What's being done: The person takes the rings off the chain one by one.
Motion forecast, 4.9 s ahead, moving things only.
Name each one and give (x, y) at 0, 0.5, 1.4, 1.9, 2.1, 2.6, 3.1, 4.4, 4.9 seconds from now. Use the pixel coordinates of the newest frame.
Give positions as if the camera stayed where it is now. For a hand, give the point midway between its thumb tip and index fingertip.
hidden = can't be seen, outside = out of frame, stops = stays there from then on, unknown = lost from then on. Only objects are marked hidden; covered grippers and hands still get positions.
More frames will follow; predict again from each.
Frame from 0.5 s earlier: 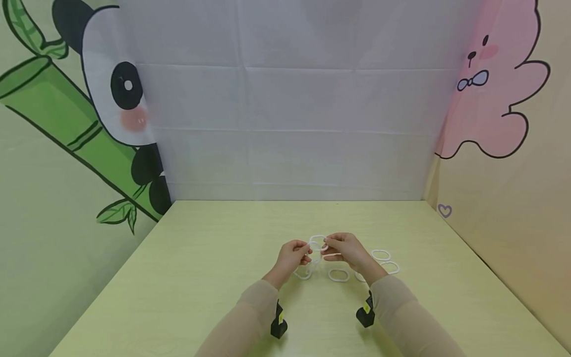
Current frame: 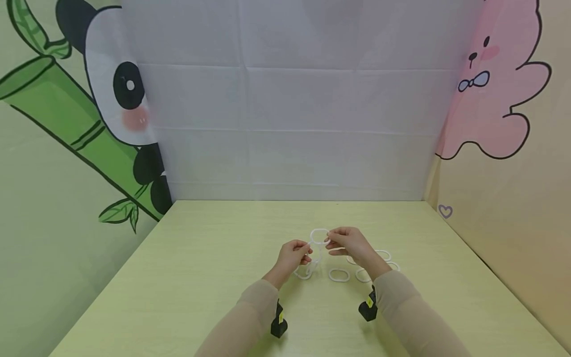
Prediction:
white plastic ring: (320, 236) (323, 233) (329, 233) (332, 235) (333, 236) (333, 238) (332, 242) (333, 251) (332, 253)
right hand: (319, 236) (324, 232) (329, 233) (332, 235) (332, 235) (332, 237) (331, 241) (331, 249) (330, 251)

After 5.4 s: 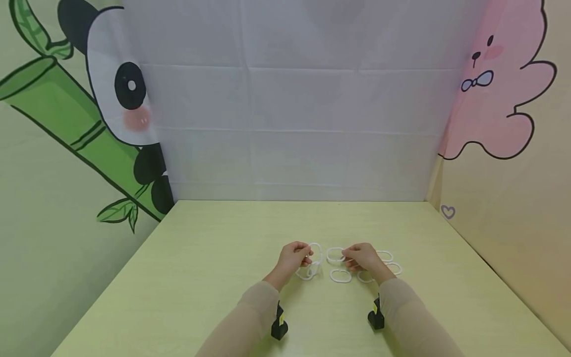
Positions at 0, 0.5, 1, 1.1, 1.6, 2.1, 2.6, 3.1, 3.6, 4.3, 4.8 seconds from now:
right hand: (334, 253) (336, 255) (337, 258) (337, 259) (336, 262) (336, 262) (336, 264) (336, 259) (342, 246) (343, 227) (338, 221)

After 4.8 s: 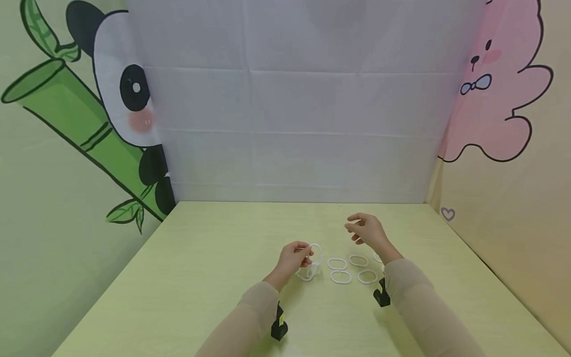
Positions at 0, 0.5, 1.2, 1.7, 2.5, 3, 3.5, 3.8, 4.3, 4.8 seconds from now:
right hand: (338, 222) (327, 220) (317, 228) (313, 237) (313, 248) (313, 248) (316, 244) (318, 241) (320, 237) (321, 236)

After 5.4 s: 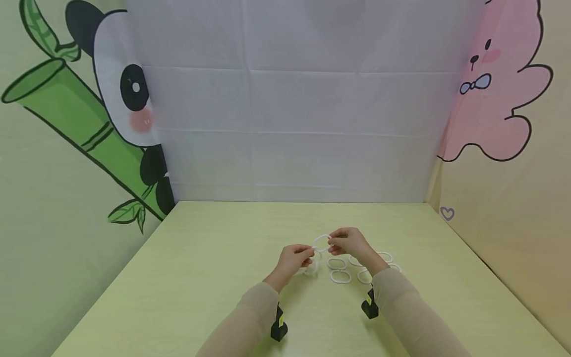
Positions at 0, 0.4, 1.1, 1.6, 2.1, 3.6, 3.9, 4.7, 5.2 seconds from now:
chain of white plastic rings: (311, 265) (313, 266) (317, 266) (317, 266) (318, 267) (324, 265) stops
white plastic ring: (322, 243) (322, 245) (324, 245) (324, 244) (325, 245) (332, 242) (337, 239) (356, 226) (373, 221)
right hand: (321, 239) (321, 243) (323, 244) (323, 244) (324, 245) (332, 241) (336, 237) (355, 225) (371, 220)

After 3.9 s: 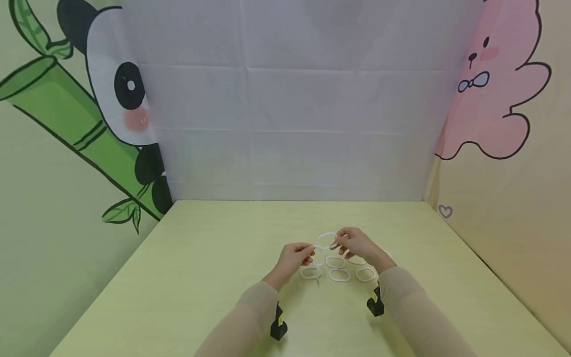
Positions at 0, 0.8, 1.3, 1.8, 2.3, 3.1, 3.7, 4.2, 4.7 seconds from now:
white plastic ring: (328, 240) (347, 227) (365, 222) (380, 225) (391, 229) (399, 249) (405, 259) (408, 266) (406, 269)
right hand: (327, 238) (347, 226) (364, 221) (378, 224) (389, 228) (397, 248) (402, 259) (407, 266) (406, 271)

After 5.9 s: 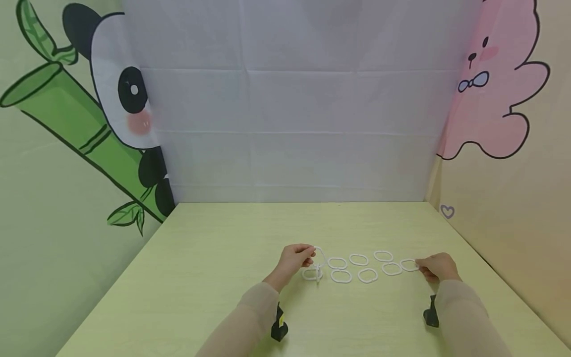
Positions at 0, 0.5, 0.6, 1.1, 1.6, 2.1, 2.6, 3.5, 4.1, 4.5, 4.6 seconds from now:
right hand: (410, 265) (401, 242) (398, 237) (375, 215) (358, 207) (345, 210) (329, 217) (316, 236) (311, 246) stops

